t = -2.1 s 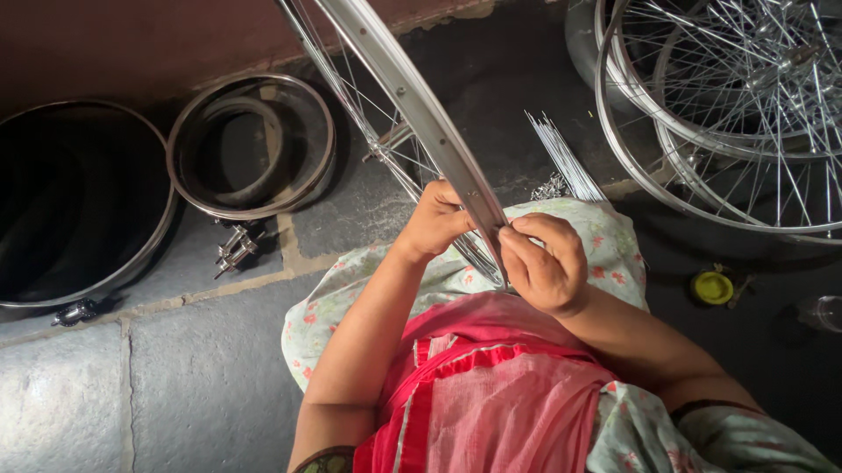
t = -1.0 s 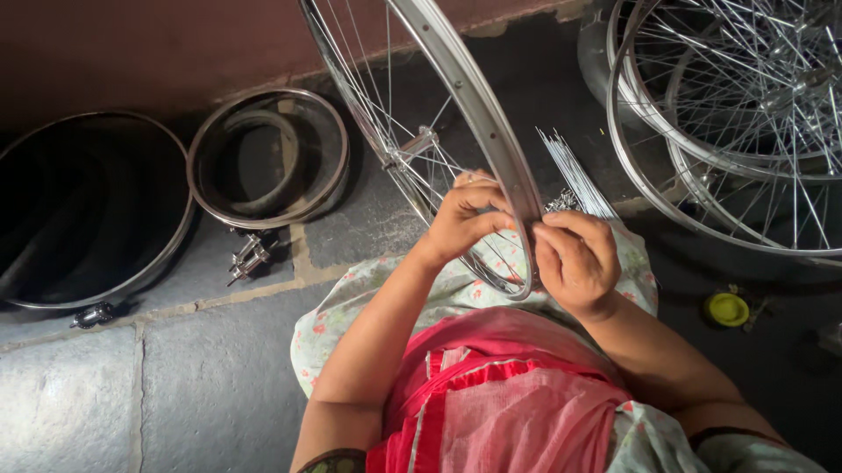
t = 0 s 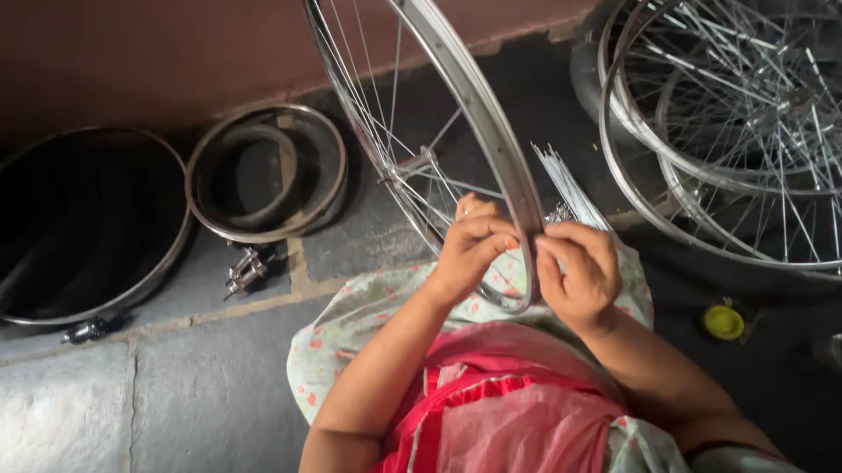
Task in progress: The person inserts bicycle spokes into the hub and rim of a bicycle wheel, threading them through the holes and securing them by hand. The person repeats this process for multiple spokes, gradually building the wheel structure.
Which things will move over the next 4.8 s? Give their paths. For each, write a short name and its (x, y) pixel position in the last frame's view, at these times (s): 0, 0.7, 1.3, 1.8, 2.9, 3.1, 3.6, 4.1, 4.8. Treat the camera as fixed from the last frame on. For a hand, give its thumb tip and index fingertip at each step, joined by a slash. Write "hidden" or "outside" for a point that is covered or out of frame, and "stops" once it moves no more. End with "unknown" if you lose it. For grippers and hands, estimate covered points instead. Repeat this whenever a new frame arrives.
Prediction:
left hand: (517, 245)/(516, 245) (517, 242)/(520, 242) (519, 241)/(523, 240) (514, 252)/(512, 242) (500, 251)/(497, 242) (502, 253)/(497, 247) (515, 258)/(509, 254) (505, 262)/(506, 254) (496, 266)/(504, 260)
right hand: (542, 241)/(545, 237) (538, 247)/(545, 244) (536, 247)/(540, 244) (536, 262)/(527, 251) (513, 267)/(515, 261) (524, 264)/(517, 261) (529, 264)/(525, 261) (515, 272)/(518, 265) (515, 284)/(524, 267)

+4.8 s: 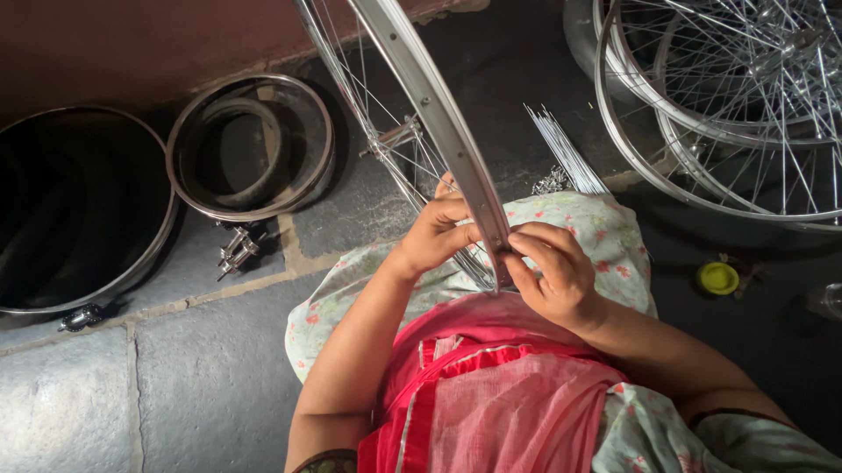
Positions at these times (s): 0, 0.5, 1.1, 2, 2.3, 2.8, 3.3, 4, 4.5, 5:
partly laced silver bicycle wheel: (408, 131) (407, 133) (406, 133) (406, 133) (391, 134) (337, 141) (352, 133) (341, 151) stops
bundle of steel spokes: (567, 152) (567, 152) (567, 152) (567, 152) (567, 152) (567, 152) (567, 152) (567, 152) (571, 154) (550, 153)
left hand: (487, 235)/(496, 228) (491, 238)/(502, 226) (493, 237)/(504, 232) (492, 237)/(504, 232) (426, 229)/(414, 199) (370, 249)/(274, 216) (341, 274)/(275, 226) (324, 335)/(300, 301) (325, 343)/(295, 313) (321, 345)/(294, 316)
right hand: (508, 252)/(516, 235) (509, 254)/(521, 239) (507, 259)/(519, 242) (508, 265)/(518, 236) (476, 273)/(451, 247) (391, 325)/(370, 287) (423, 274)/(409, 277) (590, 194)/(588, 191) (593, 192)/(586, 185) (560, 173)/(555, 163)

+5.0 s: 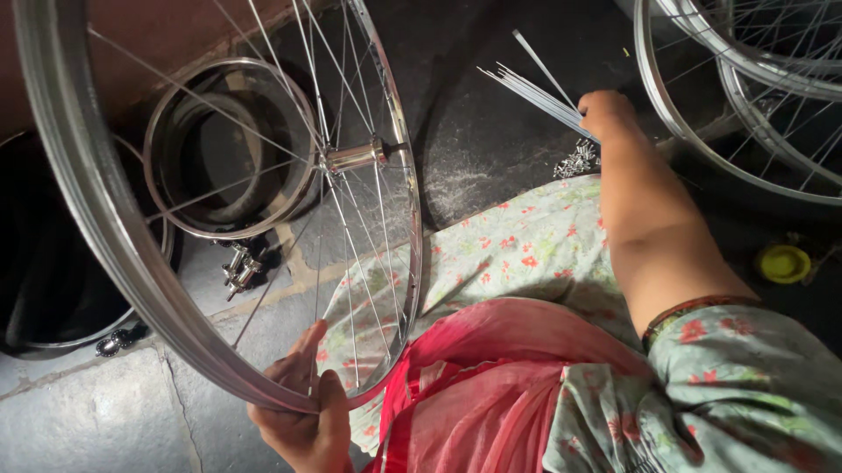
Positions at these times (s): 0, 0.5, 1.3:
partly laced silver bicycle wheel: (321, 158) (321, 152) (295, 141)
single steel spoke: (553, 79) (560, 68) (473, 158)
left hand: (328, 376)/(295, 354) (328, 362)/(294, 335) (225, 328)/(165, 290)
right hand: (581, 121)/(574, 109) (579, 90)/(577, 85) (531, 171)/(509, 162)

